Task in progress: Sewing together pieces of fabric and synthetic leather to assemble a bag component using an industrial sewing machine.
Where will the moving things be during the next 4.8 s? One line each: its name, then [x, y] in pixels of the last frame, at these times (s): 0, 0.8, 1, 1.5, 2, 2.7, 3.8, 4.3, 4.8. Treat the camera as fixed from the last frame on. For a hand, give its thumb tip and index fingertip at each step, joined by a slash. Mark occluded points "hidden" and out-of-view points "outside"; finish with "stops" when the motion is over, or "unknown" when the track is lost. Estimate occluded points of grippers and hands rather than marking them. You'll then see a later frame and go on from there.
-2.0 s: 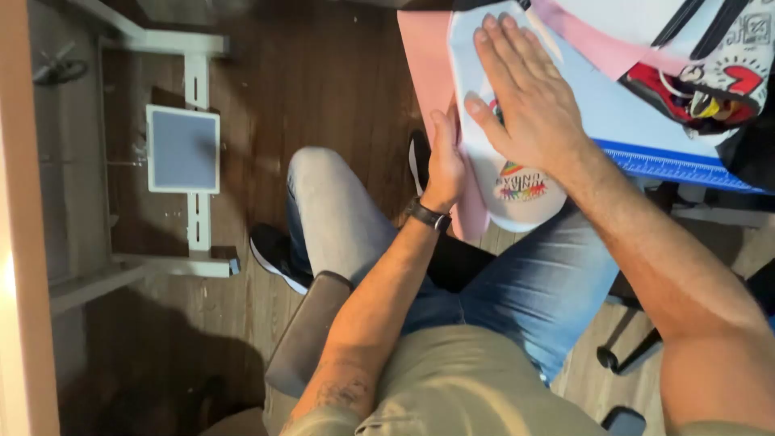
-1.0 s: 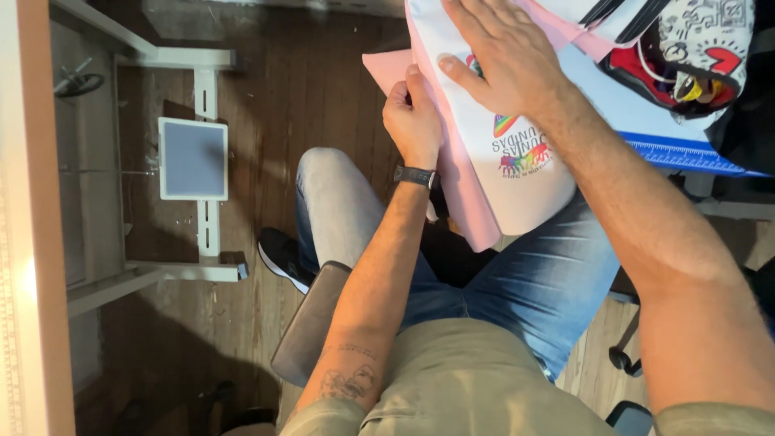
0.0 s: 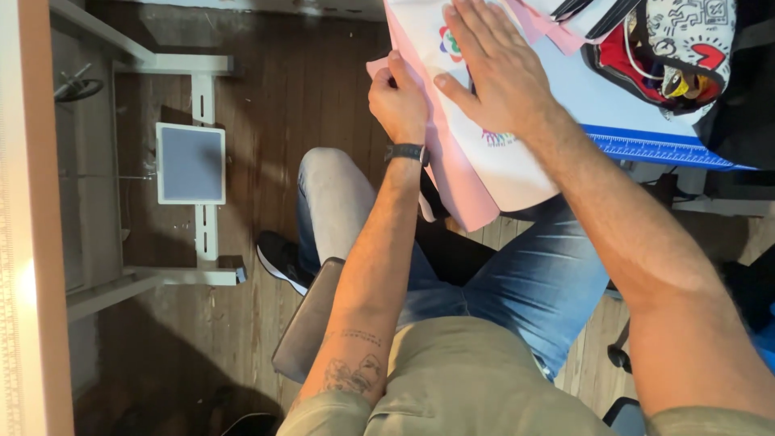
pink, white and black fabric bag panel: [466, 107] [474, 102] [480, 108] [479, 95] [470, 88] [452, 79] [432, 69] [484, 121] [460, 100]
left hand: [394, 57]/[409, 79] [436, 99]/[454, 116] [440, 95]/[449, 111] [441, 96]/[435, 115] [422, 88]/[445, 114] [408, 68]/[428, 84] [405, 71]/[421, 77] [478, 155]/[443, 139] [473, 149]/[457, 115]
right hand: [443, 77]/[452, 10] [432, 53]/outside outside [565, 16]/outside [459, 82]/[461, 27] [439, 55]/[439, 5] [416, 57]/[430, 5] [488, 185]/[515, 129] [580, 119]/[603, 93]

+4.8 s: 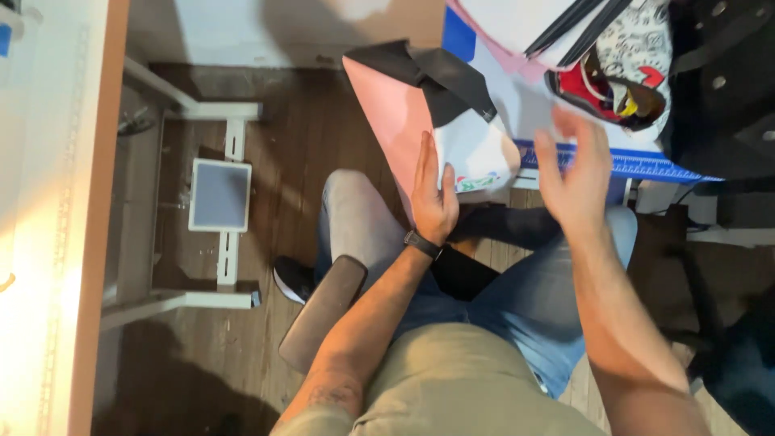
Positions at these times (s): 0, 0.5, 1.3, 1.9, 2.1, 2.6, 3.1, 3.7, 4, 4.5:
pink, white and black fabric bag panel: [436, 124] [425, 142] [435, 117] [441, 114] [439, 113] [433, 121] [422, 141] [423, 122] [418, 91] [420, 95]
left hand: [449, 165]/[433, 135] [442, 202]/[444, 178] [406, 119]/[420, 132] [398, 109]/[423, 108] [401, 117]/[424, 123] [413, 144]/[431, 143] [413, 145]/[420, 141] [358, 64]/[339, 90] [346, 31]/[351, 36] [350, 49]/[351, 55]
right hand: [537, 136]/[554, 114] [453, 111]/[461, 106] [450, 95]/[472, 100] [466, 93]/[488, 97] [470, 99]/[488, 106] [481, 118]/[496, 134] [423, 178]/[425, 134] [451, 171]/[453, 132] [458, 169]/[460, 133] [458, 156]/[466, 139]

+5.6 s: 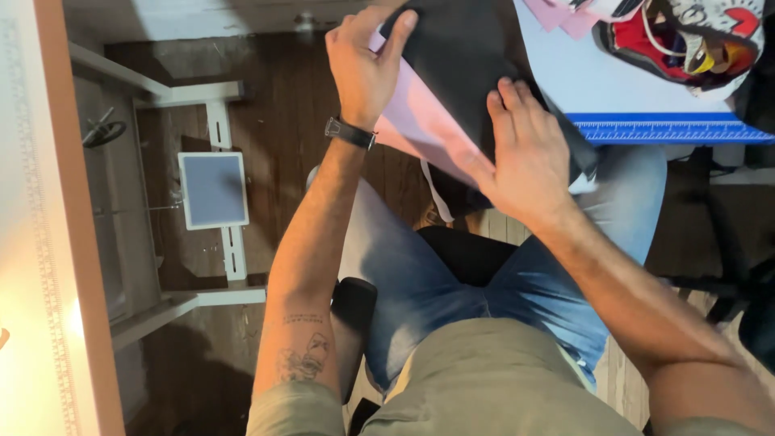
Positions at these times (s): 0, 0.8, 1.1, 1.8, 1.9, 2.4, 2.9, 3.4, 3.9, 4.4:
pink, white and black fabric bag panel: [466, 94] [478, 108] [468, 111] [471, 124] [472, 122] [476, 118] [469, 130] [472, 115] [476, 115] [469, 118]
left hand: [414, 22]/[407, 5] [423, 56]/[450, 100] [402, 54]/[417, 101] [421, 105]/[423, 122] [423, 104]/[424, 121] [426, 105]/[430, 105] [435, 130]/[426, 145] [424, 105]/[414, 83] [431, 82]/[428, 89] [457, 138]/[437, 101]
right hand: [456, 146]/[496, 97] [467, 70]/[485, 20] [473, 80]/[489, 29] [485, 128]/[507, 79] [482, 107]/[507, 79] [472, 78]/[536, 24] [482, 104]/[535, 52] [467, 139]/[471, 99] [463, 153]/[486, 90] [475, 171]/[496, 108]

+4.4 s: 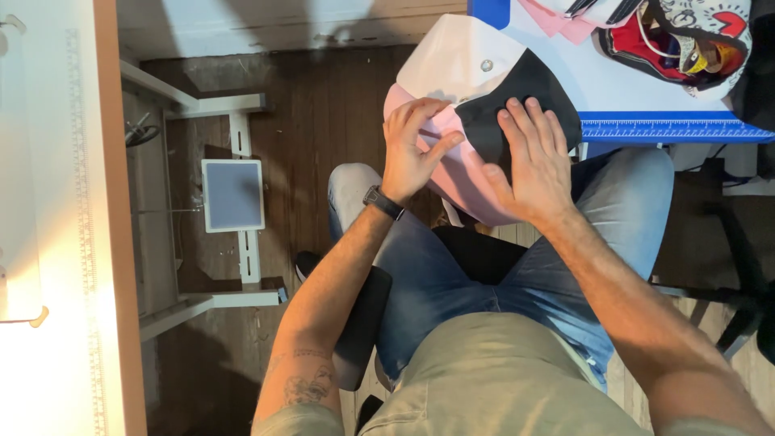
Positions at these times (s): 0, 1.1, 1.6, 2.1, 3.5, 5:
pink, white and black fabric bag panel: [477, 119] [491, 99] [496, 97] [480, 93] [505, 125] [157, 254]
left hand: [466, 138]/[447, 104] [455, 122]/[449, 129] [462, 116]/[457, 115] [445, 106]/[444, 113] [446, 128]/[437, 117] [102, 415]/outside
right hand: [482, 167]/[502, 110] [501, 105]/[536, 85] [522, 93]/[554, 97] [509, 78]/[540, 88] [504, 58]/[537, 75] [261, 304]/[175, 295]

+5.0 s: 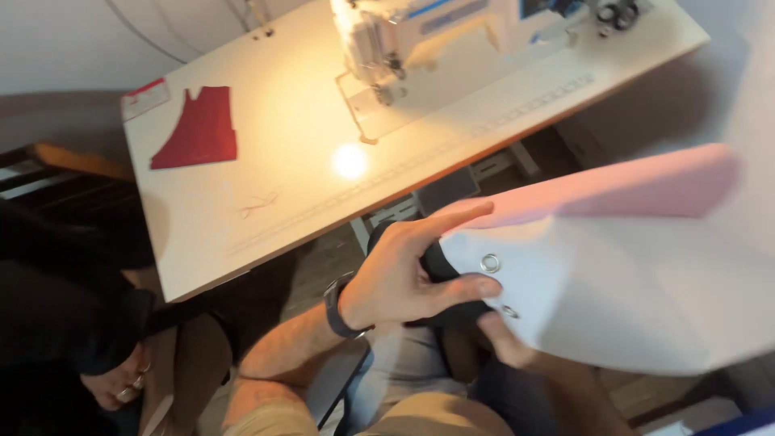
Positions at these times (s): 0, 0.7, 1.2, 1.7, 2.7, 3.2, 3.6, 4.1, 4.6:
pink, white and black fabric bag panel: [581, 266] [331, 257] [342, 186] [294, 225] [299, 199] [295, 195] [290, 176] [290, 168] [284, 173]
left hand: [485, 298]/[486, 212] [333, 197]/[346, 177] [299, 73]/[316, 47] unknown
right hand: [499, 316]/[499, 259] [524, 254]/[521, 248] [435, 181]/[425, 148] [361, 153]/[356, 150] [412, 160]/[420, 157] [437, 188]/[431, 185] [430, 210]/[426, 194] [422, 185]/[421, 185] [423, 202]/[422, 193]

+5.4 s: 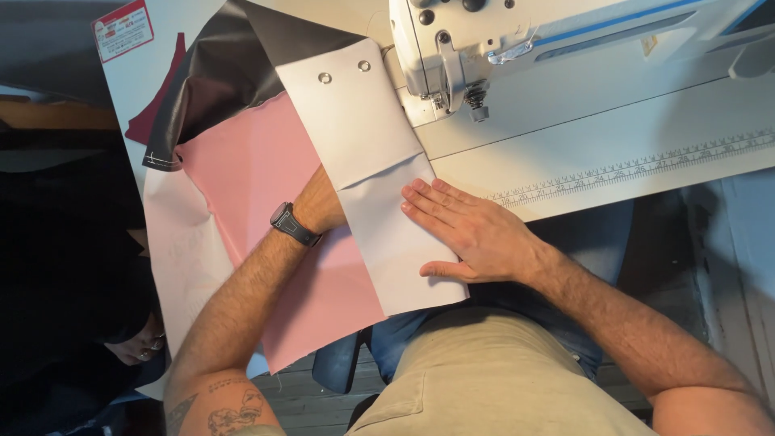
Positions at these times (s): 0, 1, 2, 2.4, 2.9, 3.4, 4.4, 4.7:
pink, white and black fabric bag panel: [297, 194] [304, 221] [332, 346] [338, 367] [338, 374] [338, 383] [341, 343] [329, 317]
left hand: [304, 124]/[311, 111] [366, 115]/[374, 59] [352, 273]/[318, 263] [346, 303]/[326, 289] [376, 295]/[366, 295] [371, 305]/[345, 300] [301, 252]/[260, 231] [247, 212]/[223, 199]
right hand: [418, 278]/[404, 207] [422, 280]/[400, 215] [398, 266]/[393, 245] [412, 298]/[419, 280] [413, 303]/[417, 292] [415, 306]/[415, 295] [470, 278]/[467, 266] [486, 272]/[485, 261]

